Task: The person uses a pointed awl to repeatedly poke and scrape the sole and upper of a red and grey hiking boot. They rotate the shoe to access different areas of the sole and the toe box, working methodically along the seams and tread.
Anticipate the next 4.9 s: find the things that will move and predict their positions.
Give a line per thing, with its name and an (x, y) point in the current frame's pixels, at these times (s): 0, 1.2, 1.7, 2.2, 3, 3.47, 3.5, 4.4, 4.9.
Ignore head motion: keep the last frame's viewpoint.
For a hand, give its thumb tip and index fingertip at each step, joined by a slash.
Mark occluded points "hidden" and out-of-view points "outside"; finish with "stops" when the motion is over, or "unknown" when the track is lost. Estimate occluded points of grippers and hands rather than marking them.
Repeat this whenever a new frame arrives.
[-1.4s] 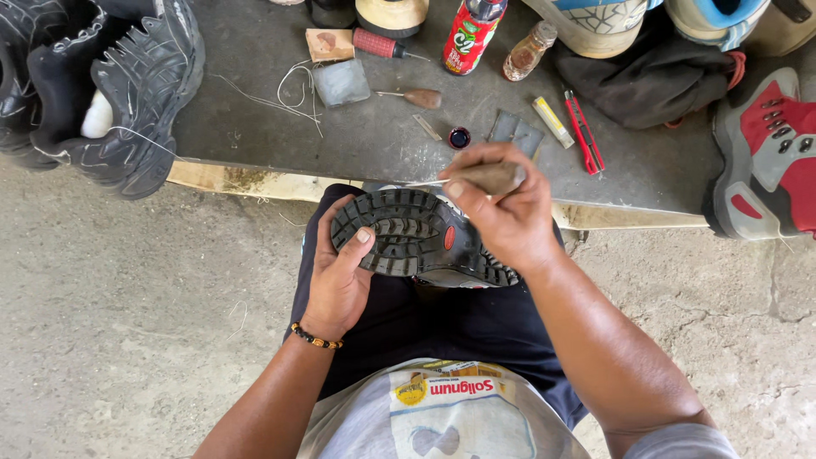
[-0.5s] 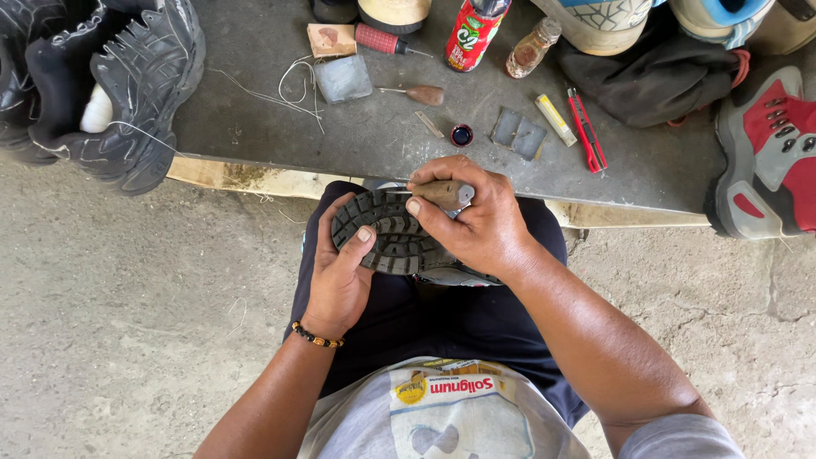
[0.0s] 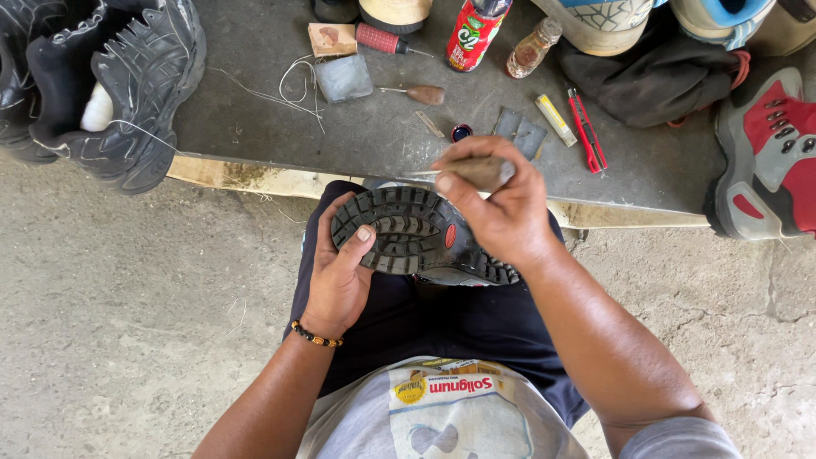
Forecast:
large wooden-handled awl: (467, 172) (517, 254) (490, 267) (509, 254) (523, 261) (515, 261) (517, 257) (548, 185) (519, 235)
right hand: (440, 174)/(449, 154) (490, 256)/(498, 239) (462, 271)/(470, 250) (477, 257)/(485, 237) (498, 262)/(508, 248) (494, 264)/(495, 249) (496, 263)/(495, 247) (504, 186)/(516, 173) (494, 245)/(500, 231)

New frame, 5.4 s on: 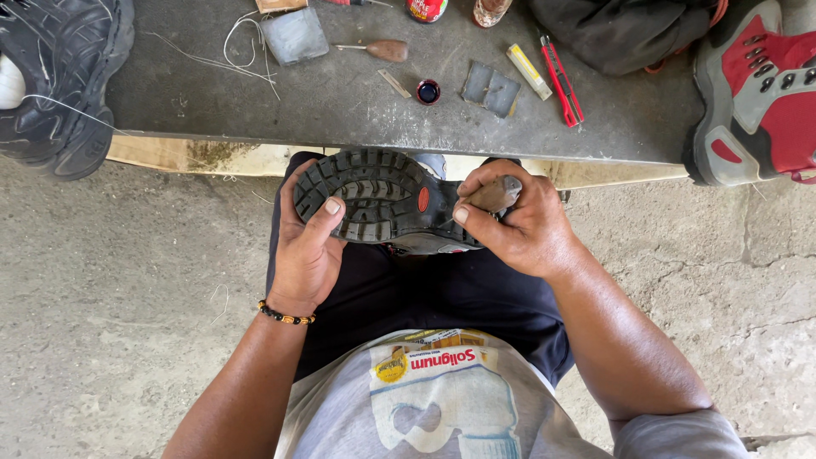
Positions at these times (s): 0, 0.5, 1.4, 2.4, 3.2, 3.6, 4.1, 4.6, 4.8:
large wooden-handled awl: (487, 196) (475, 199) (493, 190) (499, 177) (480, 198) (507, 163) (493, 165) (502, 153) (512, 101)
right hand: (461, 206)/(466, 189) (448, 209)/(453, 192) (464, 196)/(470, 181) (470, 196)/(472, 176) (465, 215)/(457, 199) (478, 171)/(481, 154) (468, 167)/(476, 152) (474, 152)/(484, 137) (478, 104)/(491, 86)

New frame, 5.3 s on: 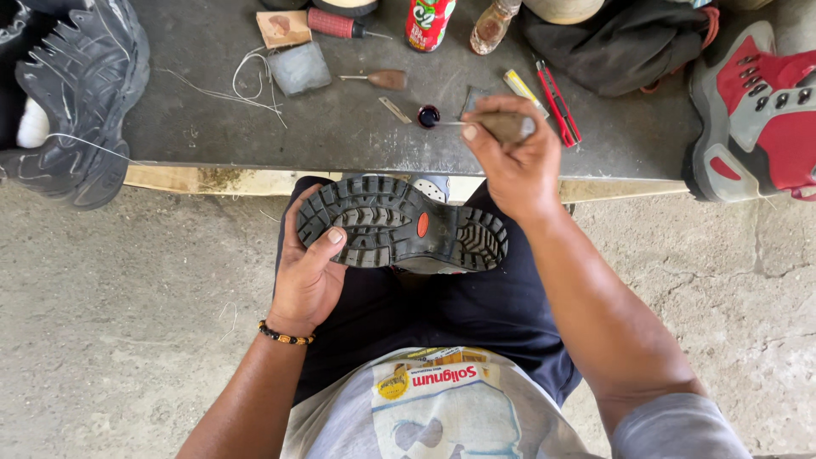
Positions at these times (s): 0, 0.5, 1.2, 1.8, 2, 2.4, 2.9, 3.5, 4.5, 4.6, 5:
large wooden-handled awl: (492, 125) (496, 190) (497, 194) (506, 176) (494, 122) (480, 127) (464, 241) (462, 243) (488, 210) (495, 209) (424, 256)
left hand: (339, 232)/(315, 189) (340, 232)/(316, 189) (341, 233)/(317, 190) (339, 232)/(316, 191) (339, 232)/(315, 191) (338, 232)/(315, 192) (340, 227)/(316, 187) (339, 228)/(315, 188) (318, 220)/(313, 187) (296, 213)/(315, 184) (297, 215)/(315, 183)
right hand: (464, 127)/(478, 110) (465, 192)/(476, 177) (470, 196)/(480, 183) (476, 173)/(483, 160) (471, 119)/(482, 102) (457, 126)/(471, 109) (436, 251)/(442, 229) (431, 256)/(434, 235) (458, 218)/(463, 195) (468, 216)/(474, 193) (395, 269)/(400, 243)

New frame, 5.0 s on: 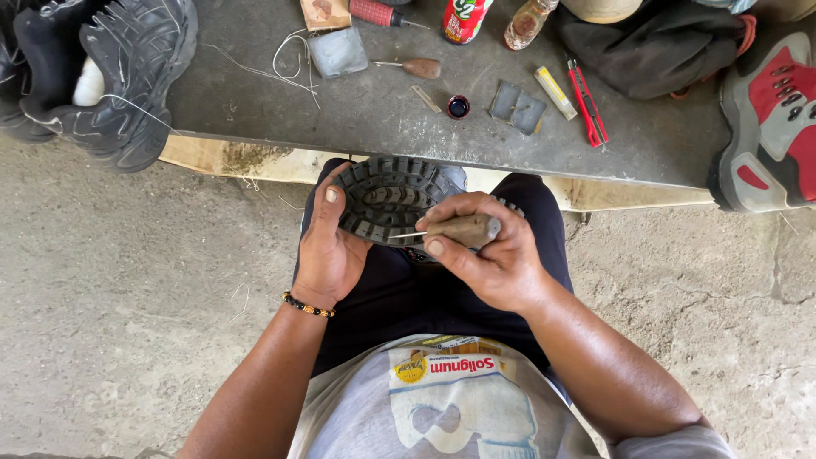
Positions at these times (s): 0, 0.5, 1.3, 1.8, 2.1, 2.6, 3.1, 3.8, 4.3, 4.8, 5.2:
red and grey hiking boot with black sole: (423, 205) (426, 202) (423, 224) (291, 236) (247, 236) (246, 219) (255, 219) stops
large wooden-handled awl: (454, 232) (433, 246) (650, 200) (642, 282) (576, 218) (517, 97) (533, 115) (470, 212) (464, 224) (522, 163) (515, 104)
left hand: (330, 188)/(347, 160) (332, 188)/(346, 161) (312, 201)/(331, 169) (113, 236)/(152, 194) (120, 258)/(141, 205) (119, 234)/(151, 195) (129, 233)/(147, 190) (132, 241)/(136, 204) (136, 239)/(140, 201) (133, 238)/(141, 199) (132, 231)/(139, 195)
right hand: (424, 242)/(432, 218) (406, 254)/(412, 229) (650, 197)/(636, 174) (645, 280)/(631, 279) (562, 215)/(563, 199) (492, 96)/(506, 86) (510, 117)/(516, 105) (437, 226)/(443, 198) (433, 236)/(439, 206) (486, 164)/(499, 139) (493, 101)/(507, 87)

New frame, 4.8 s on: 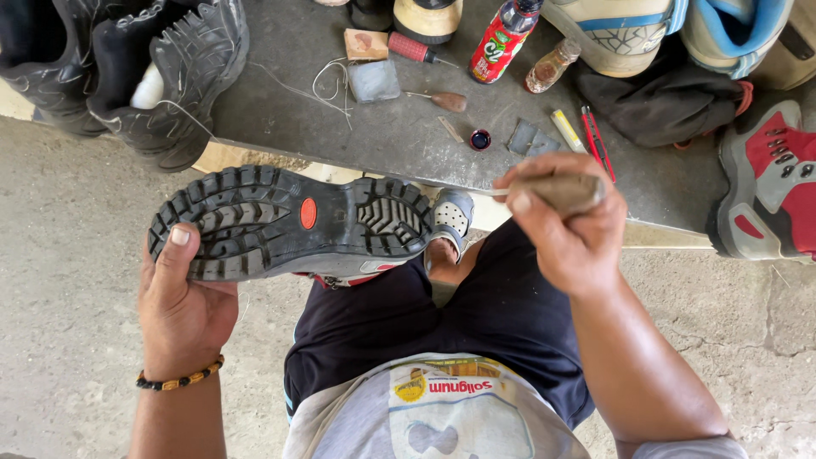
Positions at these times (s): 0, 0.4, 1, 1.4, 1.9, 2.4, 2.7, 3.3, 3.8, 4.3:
red and grey hiking boot with black sole: (293, 226) (290, 223) (300, 221) (299, 222) (300, 222) (308, 224) (311, 223) (313, 217) (322, 212) (321, 216)
large wooden-handled awl: (546, 193) (534, 141) (511, 225) (485, 239) (505, 237) (472, 255) (492, 252) (532, 148) (533, 202) (474, 239)
left hand: (185, 230)/(192, 197) (184, 225)/(190, 193) (190, 224)/(186, 199) (189, 227)/(189, 199) (189, 227)/(188, 198) (205, 249)/(203, 217) (208, 227)/(193, 204) (218, 216)/(187, 189) (231, 212)/(197, 185) (232, 216)/(202, 188)
right hand: (514, 191)/(526, 170) (514, 137)/(528, 126) (482, 234)/(490, 208) (450, 250)/(459, 228) (473, 249)/(479, 220) (438, 264)/(442, 243) (456, 263)/(457, 235) (512, 145)/(526, 135) (505, 203)/(510, 184) (441, 247)/(448, 228)

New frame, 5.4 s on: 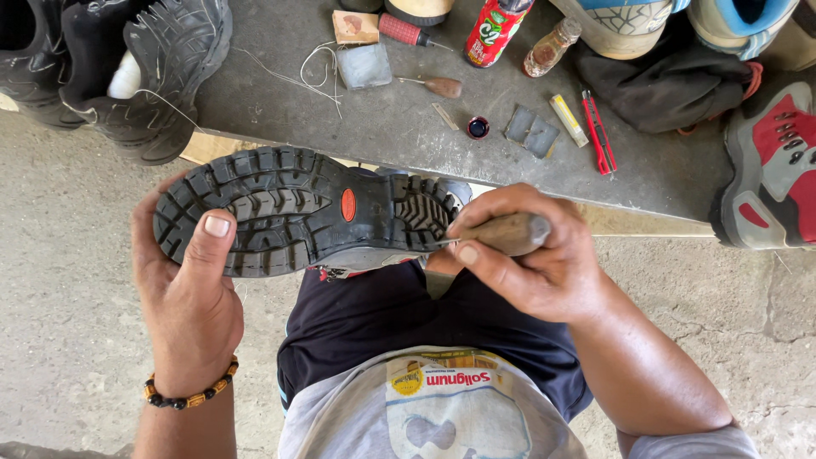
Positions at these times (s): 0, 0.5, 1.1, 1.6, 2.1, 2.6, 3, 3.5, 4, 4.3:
red and grey hiking boot with black sole: (311, 213) (307, 226) (309, 227) (316, 231) (323, 225) (330, 227) (344, 240) (335, 231) stops
large wooden-handled awl: (495, 235) (542, 199) (502, 217) (549, 178) (529, 131) (553, 153) (486, 186) (544, 216) (516, 220) (538, 220)
left hand: (217, 216)/(185, 183) (209, 226)/(196, 182) (212, 227)/(197, 179) (224, 228)/(203, 175) (237, 216)/(213, 173) (247, 224)/(223, 173) (275, 240)/(243, 175) (257, 226)/(233, 169) stops
right hand: (460, 247)/(466, 224) (509, 210)/(521, 183) (466, 223)/(479, 199) (508, 182)/(523, 157) (507, 128)/(520, 118) (527, 154)/(541, 134) (459, 199)/(469, 168) (507, 221)/(519, 198) (480, 226)/(491, 204) (503, 227)/(514, 202)

